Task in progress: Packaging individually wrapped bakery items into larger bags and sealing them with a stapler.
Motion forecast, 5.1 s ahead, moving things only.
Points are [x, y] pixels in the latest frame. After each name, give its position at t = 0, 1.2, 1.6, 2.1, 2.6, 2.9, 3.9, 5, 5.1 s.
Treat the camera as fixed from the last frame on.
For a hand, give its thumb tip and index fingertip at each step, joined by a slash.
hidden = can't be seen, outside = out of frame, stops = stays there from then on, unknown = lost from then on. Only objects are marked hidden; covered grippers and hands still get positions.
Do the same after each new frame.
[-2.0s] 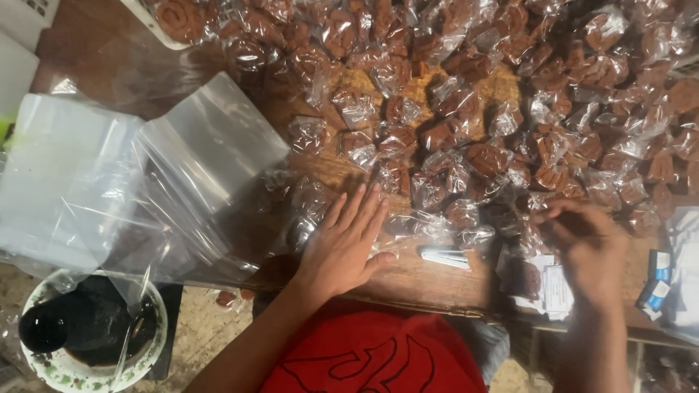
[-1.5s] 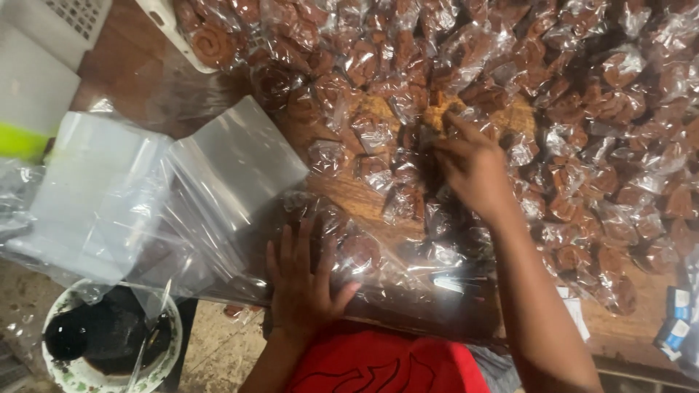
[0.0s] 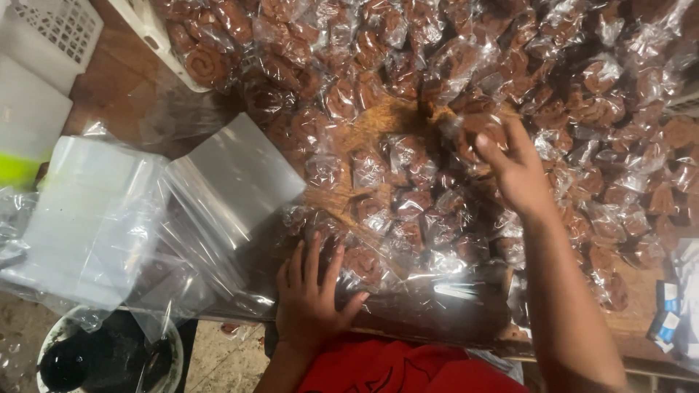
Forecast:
wrapped chocolate roll slice: [481, 136] [410, 124] [386, 17] hidden hidden hidden hidden hidden hidden
wrapped chocolate roll slice: hidden hidden hidden [382, 199] [404, 180] hidden hidden hidden hidden
wrapped chocolate roll slice: hidden hidden hidden hidden hidden hidden [464, 239] [408, 298] [401, 302]
left hand: [364, 291]/[338, 247] [361, 290]/[338, 250] [365, 287]/[338, 245] [361, 284]/[338, 245] [362, 289]/[344, 248] [361, 288]/[357, 250] [391, 303]/[413, 283] [414, 349]/[437, 287] [422, 352]/[449, 295]
right hand: [471, 139]/[470, 120] [406, 131]/[403, 124] [409, 43]/[369, 22] [377, 201]/[369, 179] [392, 220]/[388, 221] [402, 266]/[406, 257] [451, 251]/[469, 230] [407, 324]/[407, 323] [399, 327]/[394, 321]

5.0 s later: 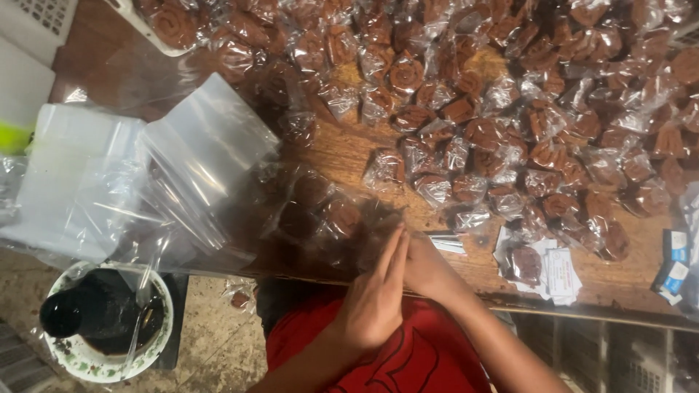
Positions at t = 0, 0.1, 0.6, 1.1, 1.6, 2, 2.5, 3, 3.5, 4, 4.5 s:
clear plastic bag of wrapped cakes: [333, 218] [333, 219] [339, 217] [339, 219] [335, 221] [336, 219] [334, 222] [335, 220] [329, 214] [328, 211] [322, 209]
wrapped chocolate roll slice: [377, 242] [371, 247] [366, 248] [364, 254] [353, 245] [361, 240] [351, 247] [353, 248] [349, 252] [349, 242] [349, 240]
left hand: [388, 295]/[408, 231] [395, 297]/[419, 238] [360, 250]/[330, 200] [360, 251]/[336, 201] [363, 275]/[336, 207] [359, 271]/[334, 205] [367, 275]/[334, 205] [367, 272]/[336, 204] [335, 248]/[314, 198] [335, 250]/[314, 198] [310, 232]/[310, 201]
right hand: [376, 267]/[377, 267] [369, 272]/[364, 265] [373, 252]/[365, 227] [361, 254]/[355, 222] [341, 240]/[344, 221] [370, 249]/[369, 226] [351, 249]/[345, 246] [340, 248]/[335, 238] [333, 243]/[341, 207] [340, 218]/[358, 215] [337, 228]/[344, 207]

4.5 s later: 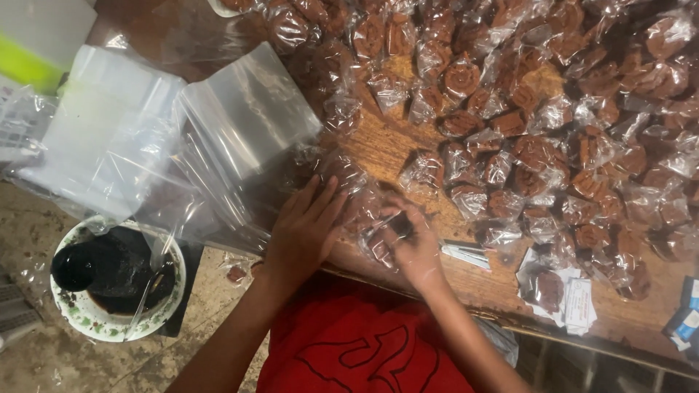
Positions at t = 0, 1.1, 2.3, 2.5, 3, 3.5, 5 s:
left hand: [341, 225]/[349, 194] [390, 253]/[384, 192] [394, 264]/[398, 217] [394, 262]/[401, 217] [397, 276]/[392, 218] [389, 257]/[373, 207] [388, 249]/[374, 203]
right hand: [372, 227]/[381, 206] [382, 258]/[388, 242] [389, 261]/[374, 238] [392, 262]/[380, 239] [565, 219]/[550, 236] [582, 90]/[599, 84] [533, 94]/[542, 89]

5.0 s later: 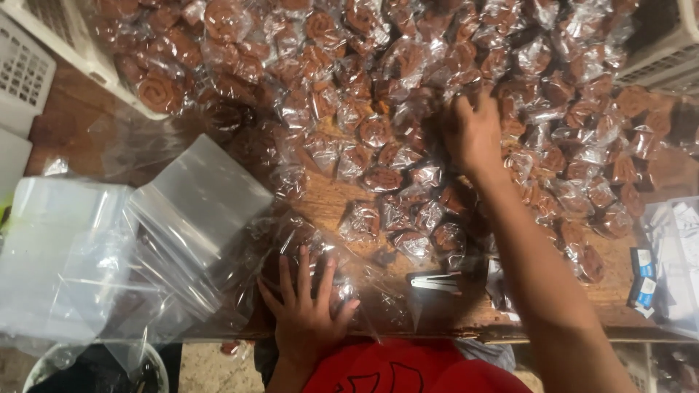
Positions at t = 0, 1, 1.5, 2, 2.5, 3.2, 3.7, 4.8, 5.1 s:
clear plastic bag of wrapped cakes: [322, 267] [317, 272] [316, 265] [325, 266] [337, 259] [341, 259] [337, 251] [348, 262] [346, 262]
wrapped chocolate roll slice: hidden [471, 116] [462, 279] [391, 295] [380, 261] [356, 274] hidden hidden hidden
left hand: [356, 299]/[332, 258] [365, 314]/[331, 259] [373, 307]/[380, 269] [363, 311]/[384, 242] [386, 322]/[407, 257] [389, 241]/[389, 249] [398, 239]/[404, 234] [390, 290]/[378, 229] [386, 239]/[379, 239]
right hand: [447, 127]/[452, 122] [458, 126]/[466, 112] [479, 284]/[465, 260] [401, 313]/[389, 294] [393, 266]/[400, 268] [392, 273]/[384, 251] [371, 257]/[366, 254] [399, 264]/[385, 251] [393, 270]/[386, 250]

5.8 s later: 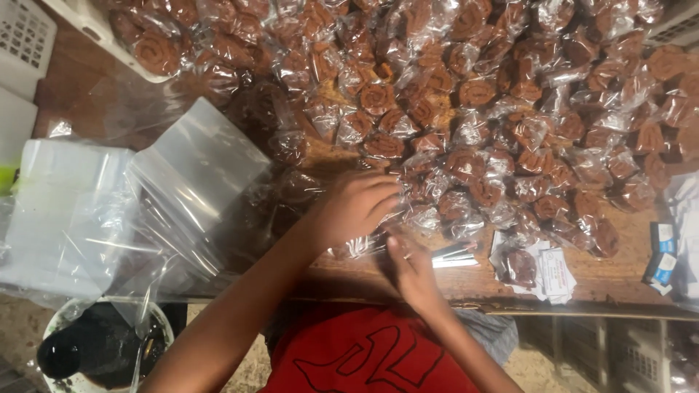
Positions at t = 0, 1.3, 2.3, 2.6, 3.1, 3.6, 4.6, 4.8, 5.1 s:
white paper label: hidden hidden hidden hidden [557, 274] [567, 278] [421, 224] [401, 227] [391, 224]
left hand: [395, 207]/[401, 198] [385, 264]/[376, 205] [389, 262]/[390, 214] [389, 262]/[389, 214] [391, 267]/[375, 205] [390, 265]/[380, 208] [389, 268]/[373, 204] [391, 274]/[370, 201] [368, 264]/[335, 186]
right hand: [390, 234]/[377, 227] [400, 239]/[389, 227] [547, 276]/[574, 266] [549, 277]/[566, 266] [575, 268]/[573, 264] [587, 270]/[592, 266] [430, 223]/[434, 221] [430, 217]/[421, 226] [393, 227]/[400, 215]

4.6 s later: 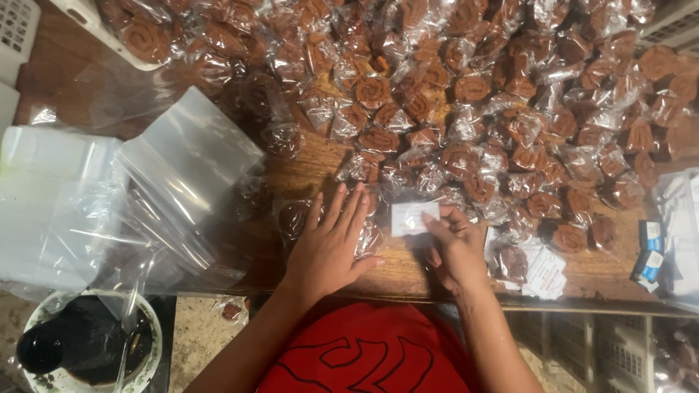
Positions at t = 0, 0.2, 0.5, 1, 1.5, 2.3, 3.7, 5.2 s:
clear plastic bag of wrapped cakes: [336, 226] [336, 225] [342, 222] [338, 221] [342, 220] [345, 222] [399, 232] [399, 269]
white paper label: [414, 218] [393, 221] [384, 218] [382, 223] [343, 221] [323, 221] hidden hidden
left hand: [381, 263]/[366, 197] [383, 268]/[363, 194] [360, 257]/[327, 177] [349, 247]/[324, 179] [339, 238]/[313, 176] [356, 247]/[333, 158] [373, 236]/[367, 228] [378, 269]/[389, 253]
right hand: [423, 217]/[427, 215] [423, 211]/[414, 220] [386, 221]/[393, 209] [405, 216]/[402, 218] [370, 223]/[365, 213] [387, 232]/[380, 243] [413, 237]/[459, 202] [410, 266]/[433, 260]

